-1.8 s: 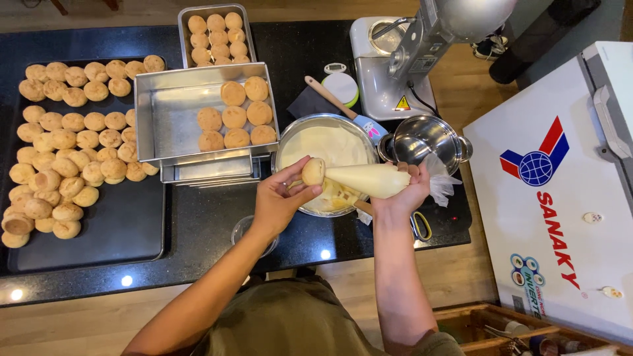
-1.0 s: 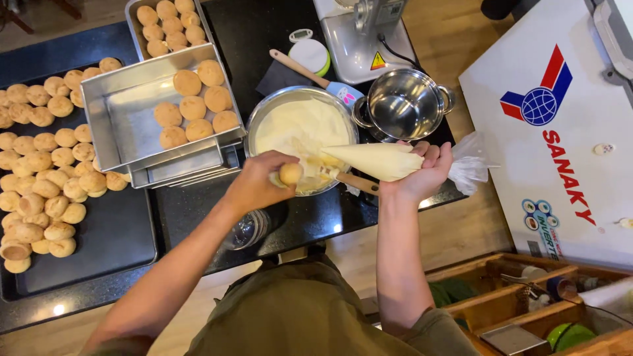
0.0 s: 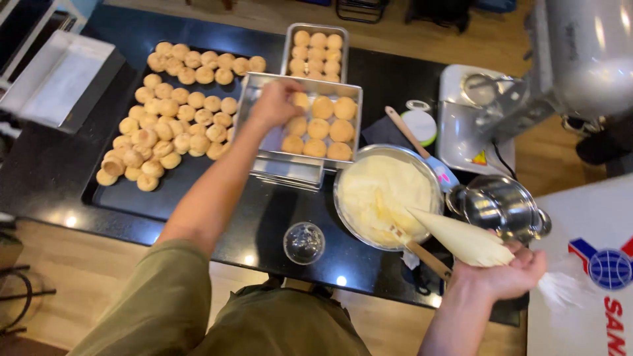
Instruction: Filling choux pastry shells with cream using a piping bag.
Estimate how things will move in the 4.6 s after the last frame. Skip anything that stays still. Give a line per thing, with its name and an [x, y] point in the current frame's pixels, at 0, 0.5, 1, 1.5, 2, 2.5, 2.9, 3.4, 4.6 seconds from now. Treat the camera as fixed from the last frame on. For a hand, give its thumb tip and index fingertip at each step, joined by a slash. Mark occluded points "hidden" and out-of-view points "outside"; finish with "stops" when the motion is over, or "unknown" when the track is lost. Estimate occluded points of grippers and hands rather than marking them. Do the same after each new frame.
cream-filled piping bag: [469, 241] [470, 227] [471, 215] [472, 204] [411, 194] [429, 202] [434, 204] [432, 203] [426, 204]
golden choux pastry shell: [299, 102] [289, 94] stops
golden choux pastry shell: [180, 155] [165, 158] [155, 159] [164, 160] [244, 148] [347, 184] [360, 188] stops
left hand: [302, 110]/[297, 88] [176, 127]/[168, 121] [184, 162]/[164, 156] [181, 162]/[173, 158] [245, 156]/[247, 141] [336, 189]/[340, 159] [356, 195]/[354, 162] stops

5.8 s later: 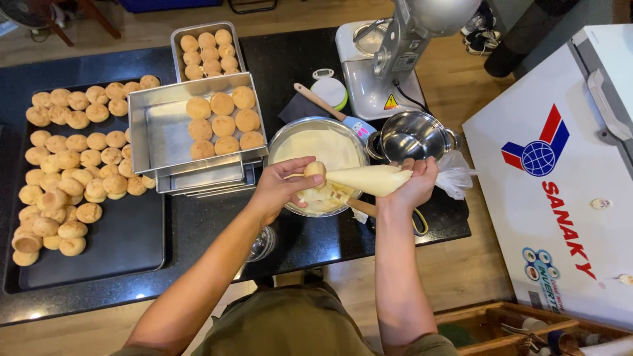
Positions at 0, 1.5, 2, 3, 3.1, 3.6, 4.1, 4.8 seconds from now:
cream-filled piping bag: [378, 179] [348, 214] [357, 206] [348, 204] [349, 201] [350, 199] [353, 204] [357, 207]
golden choux pastry shell: [315, 173] [234, 158] [307, 205] [173, 157] stops
left hand: [318, 179]/[316, 161] [239, 160]/[240, 152] [306, 219]/[309, 199] [181, 147]/[153, 148] [177, 136]/[152, 150] [161, 157]/[201, 139] [277, 175]/[276, 176] [288, 170]/[283, 173]
right hand: [435, 158]/[420, 173] [384, 190]/[367, 212] [411, 187]/[387, 209] [401, 182]/[381, 206] [404, 180]/[382, 204] [403, 173]/[384, 198] [407, 182]/[385, 206] [409, 188]/[386, 211]

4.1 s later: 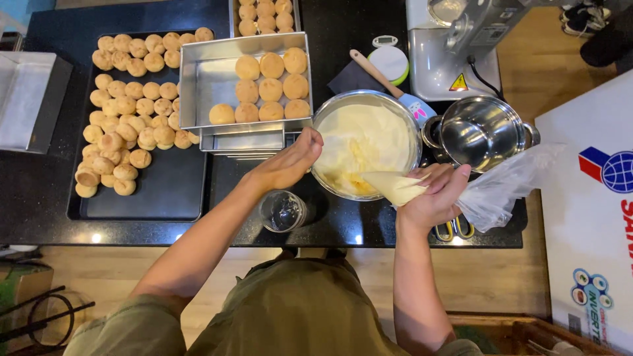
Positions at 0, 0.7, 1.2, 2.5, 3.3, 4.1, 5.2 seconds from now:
cream-filled piping bag: [400, 188] [404, 191] [401, 191] [352, 102] [417, 116] [383, 172] [383, 157]
golden choux pastry shell: [125, 172] [125, 172] [125, 172] [125, 172] [125, 172] [138, 182] [195, 168]
left hand: [319, 146]/[318, 147] [331, 142]/[325, 144] [311, 135]/[309, 143] [366, 126]/[363, 90] [394, 128]/[414, 145] [153, 187]/[137, 187] [193, 169]/[192, 163]
right hand: [470, 171]/[437, 195] [470, 178]/[437, 200] [466, 177]/[434, 200] [340, 138]/[354, 138] [409, 125]/[403, 112] [425, 145]/[401, 160] [455, 141]/[417, 149]

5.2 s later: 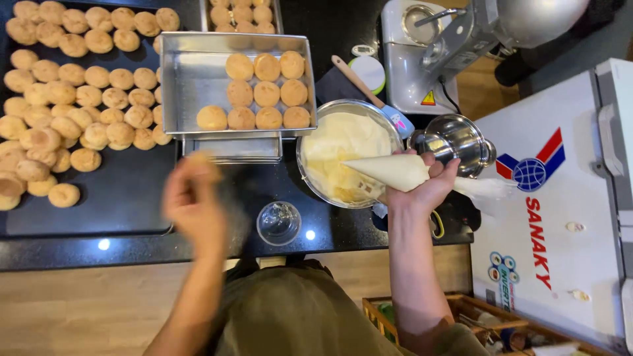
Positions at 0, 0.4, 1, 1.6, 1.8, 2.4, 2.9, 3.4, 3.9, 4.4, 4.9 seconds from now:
cream-filled piping bag: [398, 171] [407, 169] [412, 171] [409, 169] [409, 170] [407, 171] [407, 170] [421, 177] [427, 182] [430, 189] [429, 174]
golden choux pastry shell: [201, 168] [336, 163] [345, 171] [347, 170] [347, 169] [349, 171] [347, 171] [344, 166] [356, 197] [271, 106] [233, 99]
left hand: [200, 169]/[196, 162] [325, 165]/[327, 139] [347, 190]/[341, 151] [349, 186]/[344, 152] [350, 185]/[345, 152] [348, 188]/[344, 155] [343, 175]/[343, 161] [337, 166]/[339, 152] [347, 208]/[354, 188] [278, 122]/[266, 95] [227, 82]/[211, 86]
right hand: [462, 164]/[434, 168] [488, 156]/[451, 173] [494, 145]/[457, 177] [481, 143]/[454, 172] [482, 142]/[452, 173] [473, 141]/[450, 172] [469, 147]/[447, 172] [485, 163]/[462, 183] [491, 174]/[469, 191] [487, 180]/[470, 187] [492, 158]/[474, 160]

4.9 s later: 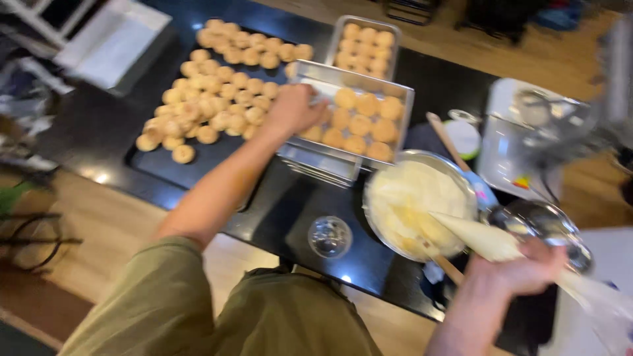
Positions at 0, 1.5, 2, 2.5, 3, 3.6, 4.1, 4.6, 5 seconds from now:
cream-filled piping bag: [489, 241] [458, 202] [473, 221] [476, 225] [472, 225] [467, 226] [469, 230] [481, 244] [484, 256]
golden choux pastry shell: [321, 116] [312, 107] stops
golden choux pastry shell: [183, 153] [345, 157] [404, 192] [412, 199] [412, 199] [409, 200] [408, 204] [395, 213] [399, 238]
left hand: [322, 103]/[308, 103] [333, 158]/[333, 137] [392, 203]/[399, 168] [408, 213]/[411, 178] [408, 213]/[411, 178] [407, 212]/[411, 180] [405, 219]/[410, 185] [394, 224]/[403, 203] [385, 250]/[406, 237]
right hand: [571, 246]/[547, 242] [541, 199]/[508, 220] [587, 219]/[533, 244] [574, 214]/[531, 244] [566, 217]/[525, 244] [556, 213]/[517, 240] [552, 222]/[518, 241] [570, 253]/[532, 264] [571, 267]/[532, 276]

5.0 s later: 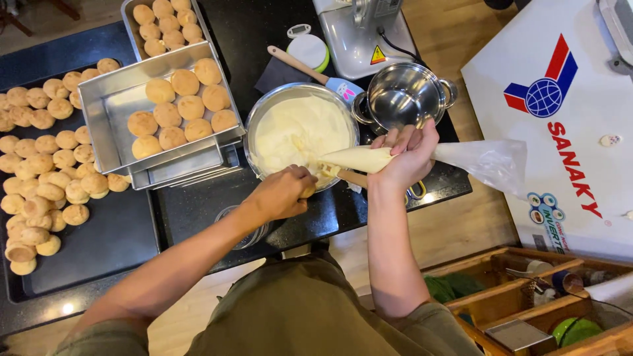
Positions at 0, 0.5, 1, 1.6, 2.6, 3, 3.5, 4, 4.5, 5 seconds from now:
cream-filled piping bag: [370, 159] [379, 173] [392, 157] [377, 131] [297, 138] [309, 145] [307, 150] [315, 150] [322, 155] [324, 158]
golden choux pastry shell: [308, 188] [155, 104] [140, 100] stops
golden choux pastry shell: [76, 214] [76, 214] [76, 214] [83, 211] [234, 146] [253, 152] [258, 154] [266, 155] [271, 157] [280, 164]
left hand: [302, 207]/[314, 183] [176, 116]/[162, 95] [78, 117]/[71, 109] [85, 209]/[78, 206] [220, 160]/[223, 131] [257, 167]/[249, 134] [262, 170]/[254, 137] [273, 173]/[261, 139] [278, 174]/[264, 142] [278, 171]/[280, 155]
right hand: [436, 122]/[414, 150] [446, 142]/[421, 164] [446, 126]/[430, 147] [419, 86]/[406, 110] [383, 75]/[352, 125] [386, 72]/[364, 132] [372, 80]/[357, 134] [378, 82]/[362, 131] [377, 90]/[367, 132] [390, 100]/[373, 141]

